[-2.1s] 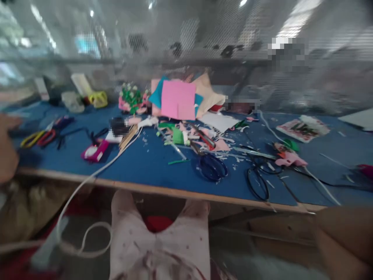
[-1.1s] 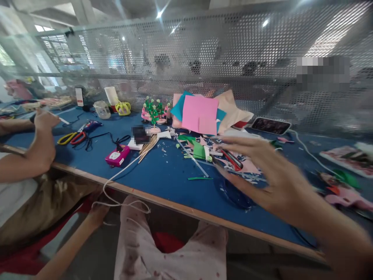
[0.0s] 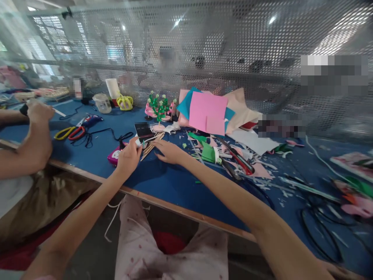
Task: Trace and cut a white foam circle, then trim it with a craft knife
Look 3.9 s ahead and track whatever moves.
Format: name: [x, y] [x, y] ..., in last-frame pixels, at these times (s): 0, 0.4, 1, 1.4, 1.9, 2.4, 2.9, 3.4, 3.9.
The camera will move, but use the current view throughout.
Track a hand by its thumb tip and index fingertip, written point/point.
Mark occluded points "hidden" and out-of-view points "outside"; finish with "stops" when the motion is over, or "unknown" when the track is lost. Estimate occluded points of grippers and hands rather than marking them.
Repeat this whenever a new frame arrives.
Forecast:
white charging cable: [117, 210] [112, 213] [135, 162] [137, 160] stops
white power bank: [138, 142] [141, 140] [144, 137] [143, 138] [143, 137] hidden hidden hidden hidden
bunch of wooden sticks: [150, 145] [152, 146] [170, 151] [166, 150] [164, 150] [170, 150] [180, 155] stops
left hand: [140, 146]/[138, 140] [141, 147]/[140, 142] [143, 143]/[139, 137] [146, 124]/[127, 115] [144, 126]/[121, 113] [151, 139]/[134, 115] [151, 139]/[137, 119] stops
right hand: [155, 154]/[150, 146] [150, 155]/[150, 142] [160, 154]/[162, 149] [152, 154]/[149, 144] [149, 153]/[150, 146] [158, 155]/[161, 152] [172, 138]/[174, 136] [160, 119]/[161, 120] [157, 118]/[157, 117]

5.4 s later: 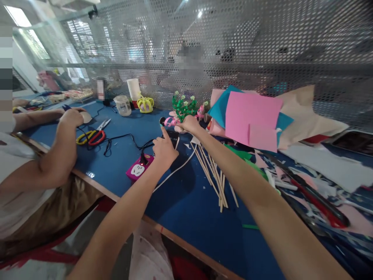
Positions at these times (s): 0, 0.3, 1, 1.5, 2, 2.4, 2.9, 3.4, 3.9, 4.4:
white power bank: [175, 143] [176, 143] [176, 142] [176, 144] [164, 154] stops
black smartphone: [173, 137] [173, 137] [172, 137] [172, 138] [166, 146] stops
bunch of wooden sticks: [212, 173] [212, 173] [212, 173] [212, 173] [212, 173] [212, 173] [225, 182] [230, 186] stops
pink foam flower ornament: hidden [163, 116] [169, 115] stops
light green foam piece: [248, 159] [248, 159] [248, 159] [248, 159] [248, 159] [266, 176] [267, 181] [303, 166] [309, 185] [348, 198]
left hand: [175, 152]/[160, 127] [174, 152]/[160, 127] [175, 150]/[161, 128] [175, 152]/[161, 128] [188, 153]/[188, 139] [198, 160]/[204, 149] [241, 176]/[245, 165] [225, 154]/[225, 162] [239, 163]/[230, 151] [241, 166]/[242, 150]

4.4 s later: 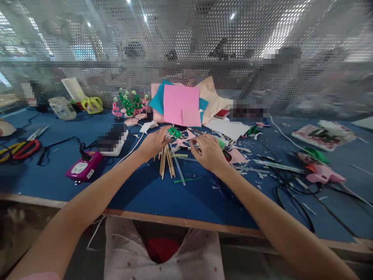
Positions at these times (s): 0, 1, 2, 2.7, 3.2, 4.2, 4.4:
dark green foam scrap: [174, 133] [174, 133] [178, 133] [188, 125] [186, 128] hidden hidden
pale pink foam offcut: [185, 141] [186, 140] [193, 141] [196, 141] [204, 139] [235, 114] [216, 132]
left hand: [172, 141]/[171, 130] [158, 130]/[159, 129] [173, 135]/[181, 131] [184, 131]/[193, 122] [181, 132]/[187, 120] [170, 132]/[172, 126] [183, 141]/[185, 127]
right hand: [191, 145]/[190, 144] [187, 148]/[186, 149] [191, 146]/[189, 146] [195, 140]/[191, 139] [202, 129]/[200, 138] [234, 121]/[228, 123] [222, 131]/[215, 134]

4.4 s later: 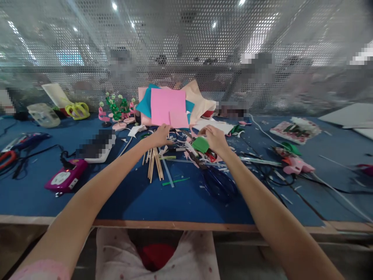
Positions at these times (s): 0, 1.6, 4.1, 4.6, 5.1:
pale pink foam offcut: [201, 133] [190, 129] [181, 142] [132, 101] [133, 130]
red and black craft knife: [210, 155] hidden hidden hidden [194, 143]
left hand: [171, 143]/[173, 129] [188, 132]/[190, 123] [188, 136]/[188, 133] [133, 104]/[136, 104] [162, 130]/[160, 121]
right hand: [206, 131]/[201, 134] [178, 141]/[181, 141] [180, 147]/[189, 121] [180, 146]/[189, 125] [190, 154]/[186, 142]

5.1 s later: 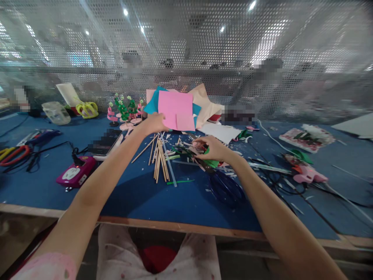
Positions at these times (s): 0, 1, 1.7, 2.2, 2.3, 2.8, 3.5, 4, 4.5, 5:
red and black craft knife: [201, 146] [204, 137] [208, 136] [215, 144] [216, 142] [219, 144] [220, 142] [220, 138] [223, 134] [219, 135]
bright pink foam sheet: [176, 110] [176, 110] [179, 106] [182, 106] [183, 106] [185, 108] [187, 113] [182, 113] [182, 116] [185, 109]
blue foam sheet: [152, 105] [152, 105] [154, 106] [156, 110] [156, 110] [157, 111] [159, 112] [154, 110] [155, 108] [158, 106]
left hand: [169, 132]/[167, 122] [181, 137]/[183, 133] [182, 140]/[188, 135] [197, 146]/[205, 139] [198, 145]/[206, 138] [194, 140]/[200, 139] [207, 136]/[202, 134] [177, 133]/[185, 126] [172, 135]/[179, 120] [177, 131]/[181, 114]
right hand: [196, 156]/[192, 144] [197, 136]/[198, 133] [205, 142]/[209, 142] [211, 139]/[213, 143] [211, 138]/[214, 142] [213, 137]/[216, 138] [215, 136]/[217, 138] [217, 136]/[217, 138] [220, 138]/[222, 137] [216, 142]/[220, 140]

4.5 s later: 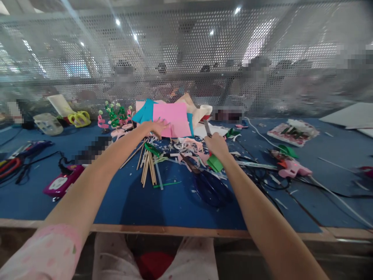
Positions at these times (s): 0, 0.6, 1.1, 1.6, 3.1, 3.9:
red and black craft knife: [209, 135] [206, 136] hidden hidden [205, 154] [204, 154]
bright pink foam sheet: [171, 120] [174, 112] [176, 115] [177, 115] [175, 117] [175, 117]
left hand: [162, 139]/[169, 124] [168, 134]/[171, 118] [181, 149]/[185, 131] [197, 142]/[198, 135] [171, 156]/[174, 150] [175, 158]/[175, 150]

